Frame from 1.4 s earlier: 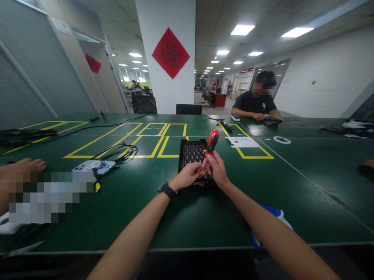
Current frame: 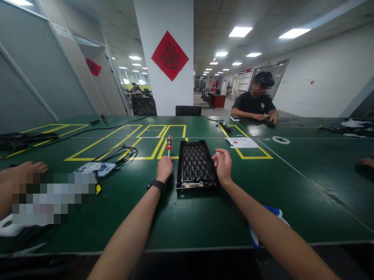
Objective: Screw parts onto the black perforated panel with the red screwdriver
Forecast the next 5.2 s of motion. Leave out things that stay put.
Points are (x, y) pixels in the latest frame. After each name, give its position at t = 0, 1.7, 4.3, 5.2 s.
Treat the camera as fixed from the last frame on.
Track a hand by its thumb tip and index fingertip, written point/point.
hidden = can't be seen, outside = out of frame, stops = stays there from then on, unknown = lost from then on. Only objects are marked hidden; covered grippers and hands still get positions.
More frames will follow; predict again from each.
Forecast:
red screwdriver: (169, 148) (175, 157) stops
black perforated panel: (196, 164) hidden (277, 170) (277, 170)
small brass-colored metal part: (197, 184) hidden hidden (298, 194)
left hand: (169, 158)/(172, 161) (176, 165)/(174, 170) stops

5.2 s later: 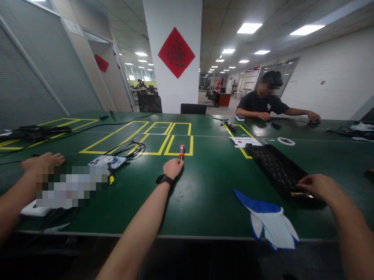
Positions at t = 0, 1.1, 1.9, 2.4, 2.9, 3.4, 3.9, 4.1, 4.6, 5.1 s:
red screwdriver: (182, 154) (182, 154) (182, 154) (181, 153) (181, 154) (183, 154) (183, 154) (183, 154) (177, 151) (207, 139)
black perforated panel: (281, 170) (281, 170) (281, 170) (281, 170) (281, 170) (281, 170) (241, 166) (224, 163) (201, 166) (202, 164)
small brass-colored metal part: (300, 194) (300, 194) (299, 194) (299, 194) (292, 180) (281, 173) (239, 168) (222, 167) (200, 168) (200, 168)
left hand: (183, 161)/(180, 166) (183, 161)/(181, 166) (183, 161)/(180, 166) (183, 161)/(180, 166) (183, 161)/(180, 166) (183, 161)/(180, 167) (183, 161)/(181, 166) (183, 161)/(181, 166) (180, 159)/(179, 164) (197, 158)/(192, 163)
right hand: (297, 184)/(299, 185) (305, 190)/(307, 193) (298, 185)/(294, 181) (303, 194)/(299, 194) (300, 181)/(295, 181) (292, 165)/(292, 165) unknown

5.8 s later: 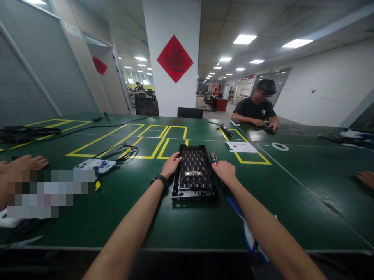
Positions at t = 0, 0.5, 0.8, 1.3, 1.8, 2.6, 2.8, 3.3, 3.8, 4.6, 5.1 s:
small brass-colored metal part: (193, 173) (193, 173) (191, 173) (192, 173) (192, 170) (188, 189) stops
right hand: (215, 164)/(219, 168) (206, 158)/(207, 160) (194, 170)/(194, 170) (196, 172)/(196, 173) (197, 168)/(198, 169) (194, 190)/(193, 188) (194, 191)/(191, 187) (192, 192)/(190, 190) stops

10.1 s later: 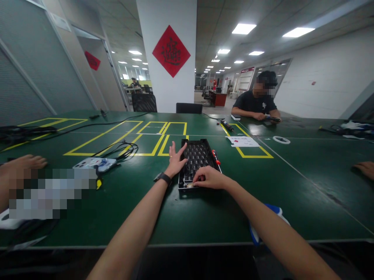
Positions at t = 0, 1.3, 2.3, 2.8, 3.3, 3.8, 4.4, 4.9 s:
left hand: (186, 160)/(186, 145) (183, 154)/(184, 142) (180, 153)/(186, 140) (182, 154)/(183, 140) (183, 155)/(183, 158) (187, 155)/(178, 137) (182, 157)/(183, 160) (188, 156)/(185, 139)

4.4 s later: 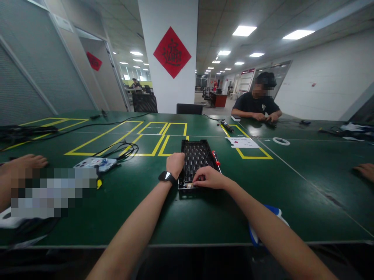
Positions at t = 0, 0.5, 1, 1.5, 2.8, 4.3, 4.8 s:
left hand: (181, 158)/(182, 160) (187, 157)/(184, 139) (187, 158)/(181, 145) (184, 157)/(182, 151) stops

